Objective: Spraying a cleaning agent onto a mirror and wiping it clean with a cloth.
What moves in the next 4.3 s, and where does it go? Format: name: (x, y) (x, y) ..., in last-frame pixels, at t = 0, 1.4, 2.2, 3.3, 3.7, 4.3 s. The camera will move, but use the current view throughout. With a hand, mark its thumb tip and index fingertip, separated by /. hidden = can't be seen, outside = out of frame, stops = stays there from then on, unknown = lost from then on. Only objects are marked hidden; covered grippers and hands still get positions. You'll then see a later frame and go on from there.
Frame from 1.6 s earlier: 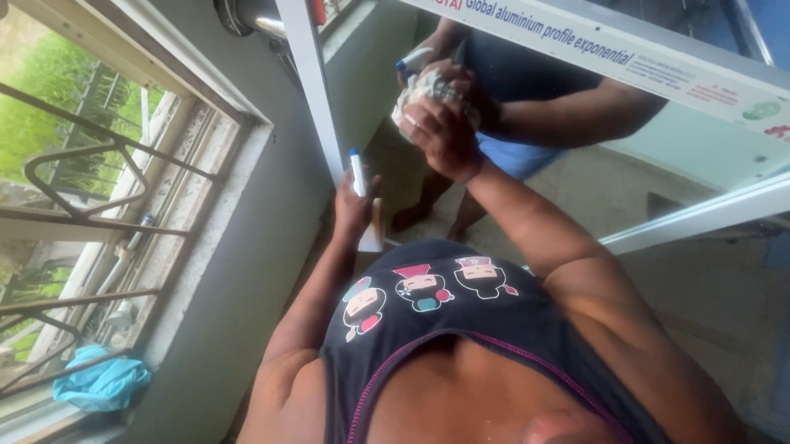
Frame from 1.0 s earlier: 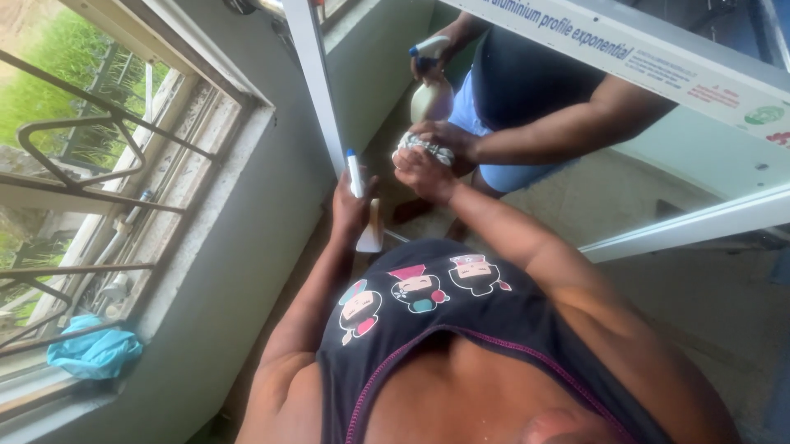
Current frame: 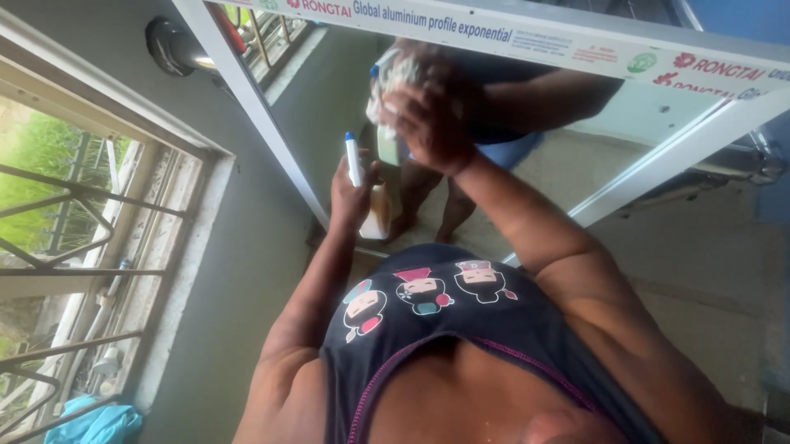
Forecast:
spray bottle with blue nozzle: (368, 192) (384, 188) (394, 199) (404, 199) stops
white cloth: (401, 105) (452, 76) (435, 142) (466, 108) (458, 142) (463, 157)
left hand: (377, 164)/(367, 153) (395, 159)/(385, 148) (404, 169)/(398, 162) (417, 171)/(408, 162) stops
right hand: (396, 121)/(384, 110) (443, 82)/(437, 70) (428, 169)/(413, 158) (453, 127)/(449, 108) (446, 164)/(437, 148) (464, 145)/(455, 138)

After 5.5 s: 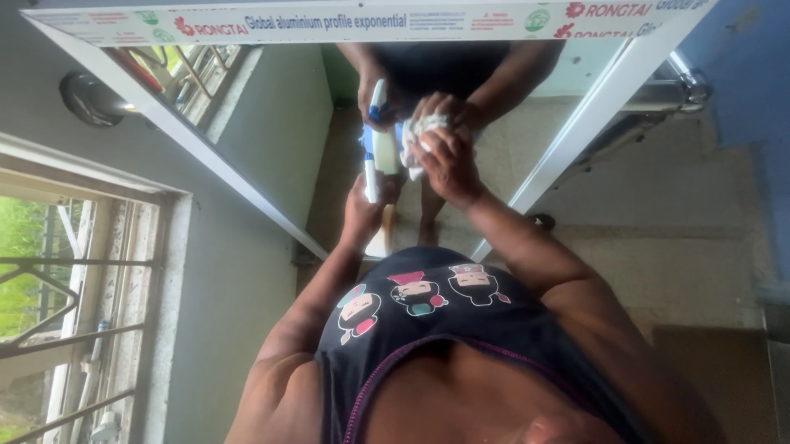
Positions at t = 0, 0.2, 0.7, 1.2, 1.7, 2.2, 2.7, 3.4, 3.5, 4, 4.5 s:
spray bottle with blue nozzle: (378, 210) (375, 210) (370, 211) (377, 209) (385, 205) (381, 197) (371, 189) (369, 185) (369, 187) (361, 180) (354, 173)
white cloth: (426, 143) (425, 159) (467, 85) (467, 121) (465, 149) (478, 96) (511, 80) (490, 126) (487, 132) (521, 53) (515, 82)
left hand: (392, 183)/(383, 177) (388, 182)/(382, 176) (380, 185)/(371, 177) (387, 183)/(379, 175) (399, 182)/(390, 171) (397, 174)/(388, 163) (389, 168)/(377, 154) (388, 168)/(384, 156) (389, 167)/(386, 154) (382, 161)/(377, 147) (374, 156)/(371, 145)
right hand: (420, 157)/(410, 144) (423, 170)/(411, 159) (480, 81)/(468, 71) (464, 120)/(467, 110) (461, 152)/(463, 144) (488, 94)/(482, 83) (524, 68)/(525, 59) (498, 129)/(510, 116) (496, 133)/(506, 120) (542, 51)/(545, 34) (528, 82)/(539, 67)

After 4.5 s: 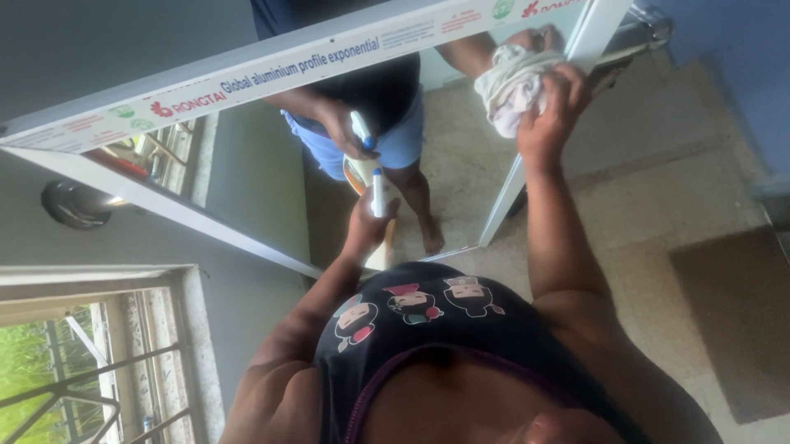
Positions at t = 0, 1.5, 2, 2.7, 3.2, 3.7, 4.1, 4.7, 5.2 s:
spray bottle with blue nozzle: (381, 222) (377, 232) (377, 234) (377, 237) (375, 243) (376, 250) (372, 255) stops
white cloth: (518, 99) (514, 73) (495, 134) (492, 144) (460, 96) (450, 163) (446, 180) (378, 120) (391, 154)
left hand: (397, 201)/(390, 190) (394, 210)/(379, 194) (392, 212)/(383, 201) (394, 214)/(385, 201) (387, 220)/(372, 206) (389, 227)/(377, 214) (385, 235)/(374, 221) (381, 235)/(370, 223) (377, 232)/(368, 219)
right hand: (531, 95)/(540, 80) (528, 63)/(541, 45) (508, 135)/(517, 114) (502, 143)/(513, 126) (459, 93)/(470, 71) (444, 170)/(455, 151) (442, 189)/(449, 174) (385, 123)/(385, 104) (391, 161)/(393, 146)

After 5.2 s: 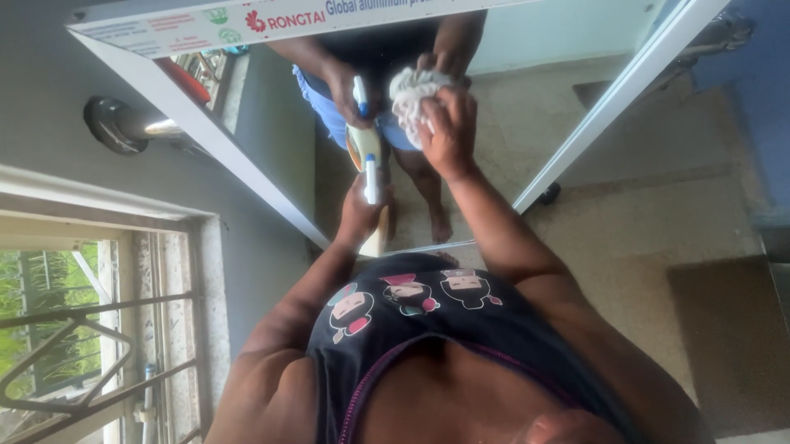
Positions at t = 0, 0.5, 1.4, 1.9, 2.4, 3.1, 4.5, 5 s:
spray bottle with blue nozzle: (377, 210) (376, 210) (368, 215) (365, 209) (363, 213) (351, 213) (356, 214) (357, 216)
white cloth: (420, 109) (426, 144) (376, 83) (379, 119) (391, 154) (318, 89) (394, 110) (381, 111)
left hand: (390, 189)/(383, 176) (386, 191)/(382, 175) (378, 188)/(368, 181) (374, 187)/(363, 177) (374, 188)/(362, 179) (355, 186)/(343, 177) (362, 189)/(350, 180) (364, 190)/(351, 182)
right hand: (418, 116)/(423, 100) (422, 158)/(422, 144) (374, 83)/(369, 65) (379, 130)/(378, 117) (388, 168)/(386, 158) (314, 92)/(307, 78) (391, 114)/(386, 86) (374, 122)/(362, 104)

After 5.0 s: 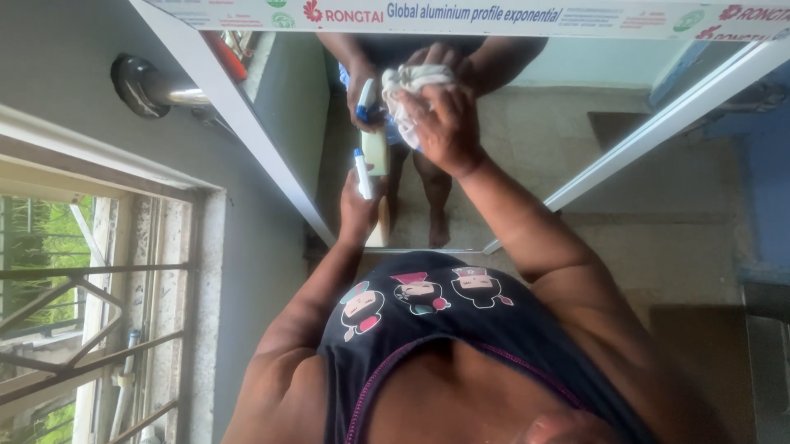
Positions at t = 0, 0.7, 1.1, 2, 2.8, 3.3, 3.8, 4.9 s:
spray bottle with blue nozzle: (373, 203) (367, 205) (364, 206) (361, 211) (358, 215) stops
white cloth: (417, 101) (410, 159) (399, 90) (393, 139) (377, 91) (370, 100) (376, 140) (344, 85)
left hand: (383, 179)/(371, 168) (377, 178)/(366, 170) (373, 180)/(361, 171) (370, 186)/(356, 176) (367, 191)/(352, 180) (366, 192)/(351, 181) stops
right hand: (408, 110)/(400, 90) (408, 172)/(396, 157) (402, 102)/(395, 84) (379, 152)/(369, 137) (381, 97)/(365, 82) (350, 110)/(343, 93) (363, 155)/(352, 138) (326, 86)/(320, 74)

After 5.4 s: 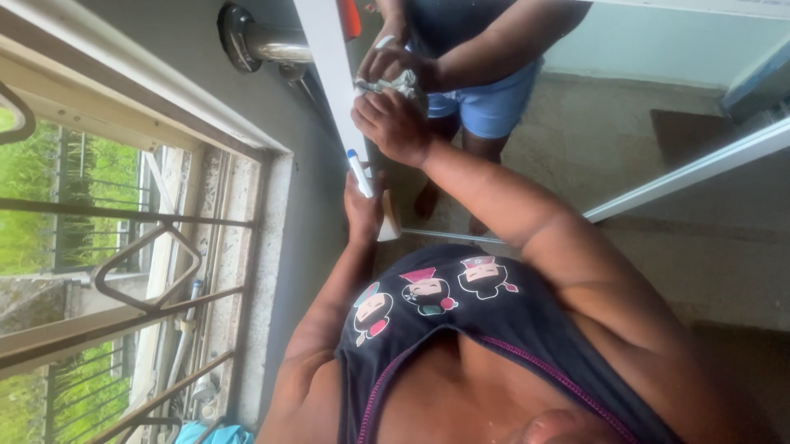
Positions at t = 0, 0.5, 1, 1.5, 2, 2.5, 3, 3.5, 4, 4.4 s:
spray bottle with blue nozzle: (377, 200) (373, 202) (379, 202) (407, 195) (406, 195) (406, 196) (409, 193) (411, 194) (420, 200) (416, 202)
white cloth: (385, 99) (391, 131) (426, 147) (494, 57) (456, 126) (460, 155) (478, 57) (515, 91) (494, 142) (477, 137)
left hand: (382, 174)/(368, 165) (381, 177)/(366, 168) (389, 178)/(376, 169) (419, 172)/(408, 160) (418, 170)/(404, 159) (418, 172)/(404, 161) (422, 169)/(409, 158) (422, 170)/(413, 161) (431, 176)/(422, 167) (426, 174)/(414, 167)
right hand: (358, 122)/(354, 108) (373, 152)/(372, 139) (426, 155)/(416, 151) (493, 54)/(478, 38) (447, 138)/(437, 126) (453, 157)/(447, 154) (472, 63)/(462, 50) (505, 93)/(499, 86) (482, 154)/(475, 146) (480, 137)/(466, 130)

